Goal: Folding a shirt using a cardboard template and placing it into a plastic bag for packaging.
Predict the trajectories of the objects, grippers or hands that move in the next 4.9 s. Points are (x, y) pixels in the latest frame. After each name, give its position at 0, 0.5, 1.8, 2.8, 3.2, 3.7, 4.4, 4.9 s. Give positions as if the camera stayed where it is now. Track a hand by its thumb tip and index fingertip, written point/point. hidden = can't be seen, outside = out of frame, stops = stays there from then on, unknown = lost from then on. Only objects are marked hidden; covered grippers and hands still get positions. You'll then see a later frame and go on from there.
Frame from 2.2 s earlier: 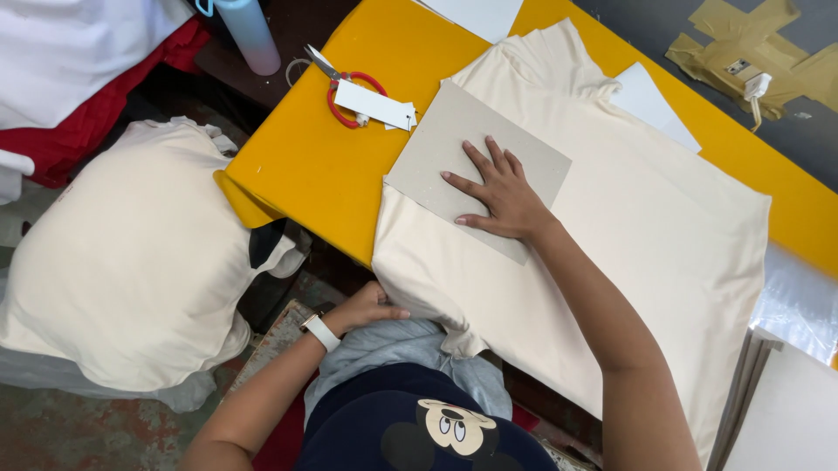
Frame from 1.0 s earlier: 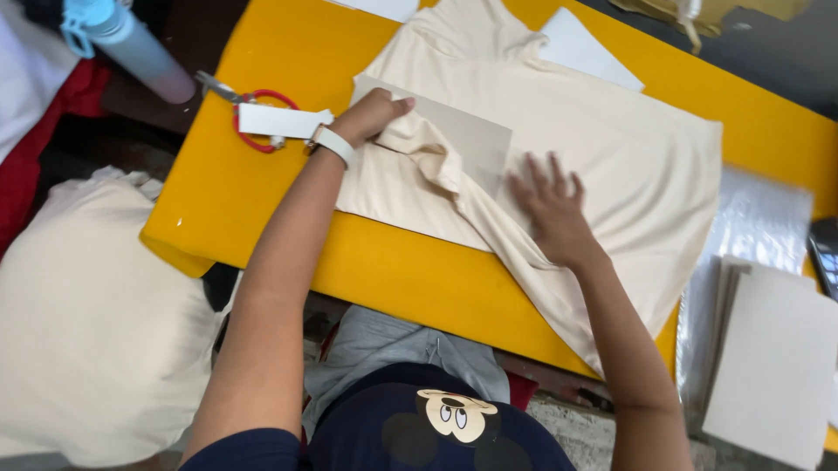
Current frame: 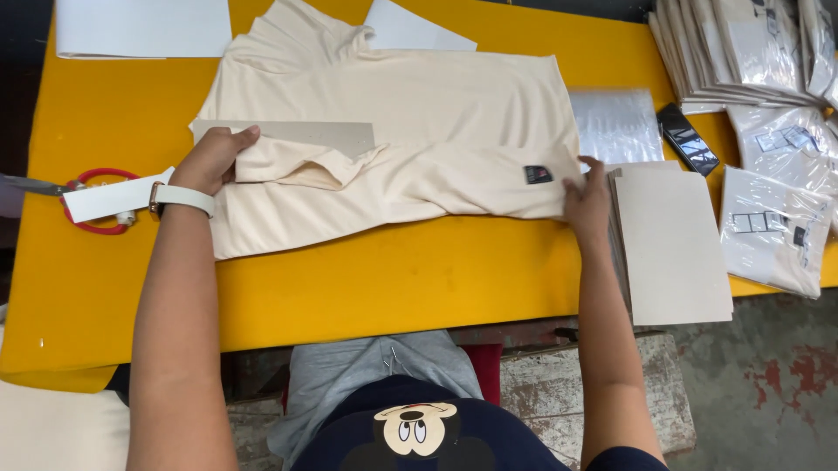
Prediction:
cream T-shirt: (393, 141) (394, 149) (399, 153) (399, 131) (388, 161) (392, 182) (398, 174) (399, 171)
left hand: (259, 128)/(245, 138) (260, 125)/(244, 130) (210, 148)/(185, 125) (274, 168)/(260, 133) (272, 170)/(258, 137) (195, 99)/(181, 103) (306, 156)/(282, 119) (310, 152)/(283, 117)
right hand: (570, 181)/(584, 159) (437, 218)/(438, 192) (276, 185)/(254, 186) (287, 28)/outside (306, 180)/(318, 162) (278, 276)/(300, 264) (481, 116)/(455, 94) (604, 158)/(599, 149)

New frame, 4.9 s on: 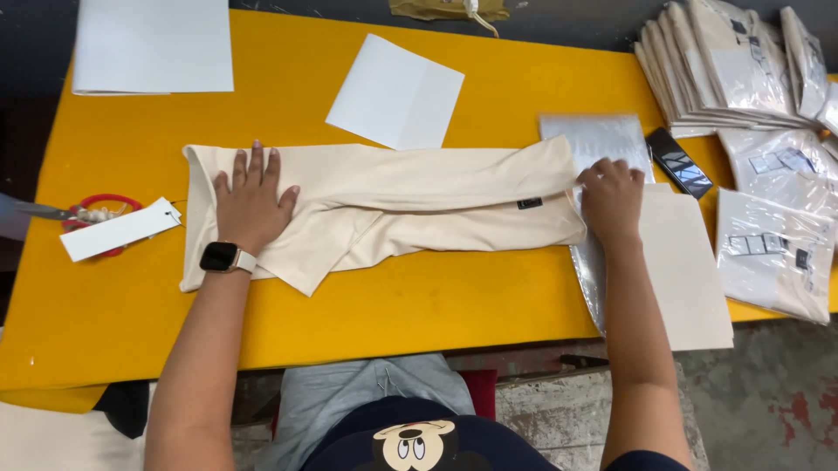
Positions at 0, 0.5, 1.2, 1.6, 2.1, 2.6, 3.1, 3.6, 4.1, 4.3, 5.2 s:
cream T-shirt: (386, 203) (376, 204) (383, 208) (375, 214) (372, 210) (372, 206) (368, 205) (377, 204) (377, 203) (378, 205) (387, 207)
left hand: (299, 186)/(275, 153) (263, 194)/(271, 166) (249, 172)/(244, 147) (261, 175)/(270, 182) (274, 188)/(273, 185) (268, 179)/(274, 187) (258, 177)/(244, 164) (258, 192)/(262, 167) (281, 200)/(265, 168) (284, 201)/(269, 167) (410, 281)/(423, 251)
right hand: (590, 188)/(585, 179) (523, 179)/(529, 153) (329, 170)/(317, 145) (323, 206)/(327, 199) (350, 210)/(348, 210) (470, 303)/(471, 287) (300, 145)/(315, 138) (364, 175)/(365, 162) (470, 211)/(469, 182) (565, 218)/(574, 199) (507, 259)/(495, 235)

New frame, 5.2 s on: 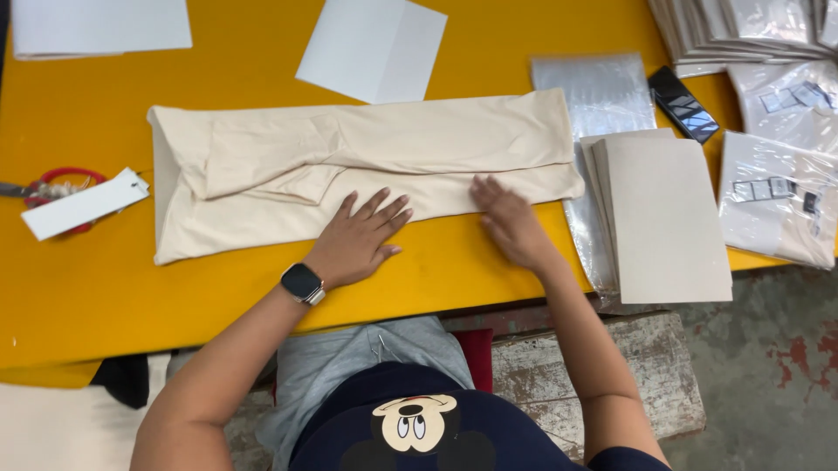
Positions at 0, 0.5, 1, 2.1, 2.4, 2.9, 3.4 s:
left hand: (397, 244)/(409, 213) (352, 169)/(358, 149) (401, 220)/(408, 180) (410, 244)/(415, 210) (331, 162)/(311, 119) (342, 175)/(319, 141) (282, 140)/(260, 111)
right hand: (498, 216)/(486, 191) (545, 141)/(539, 126) (544, 125)/(560, 122) (589, 198)/(576, 182) (513, 60)/(493, 36) (578, 148)/(575, 138) (550, 81)/(561, 83)

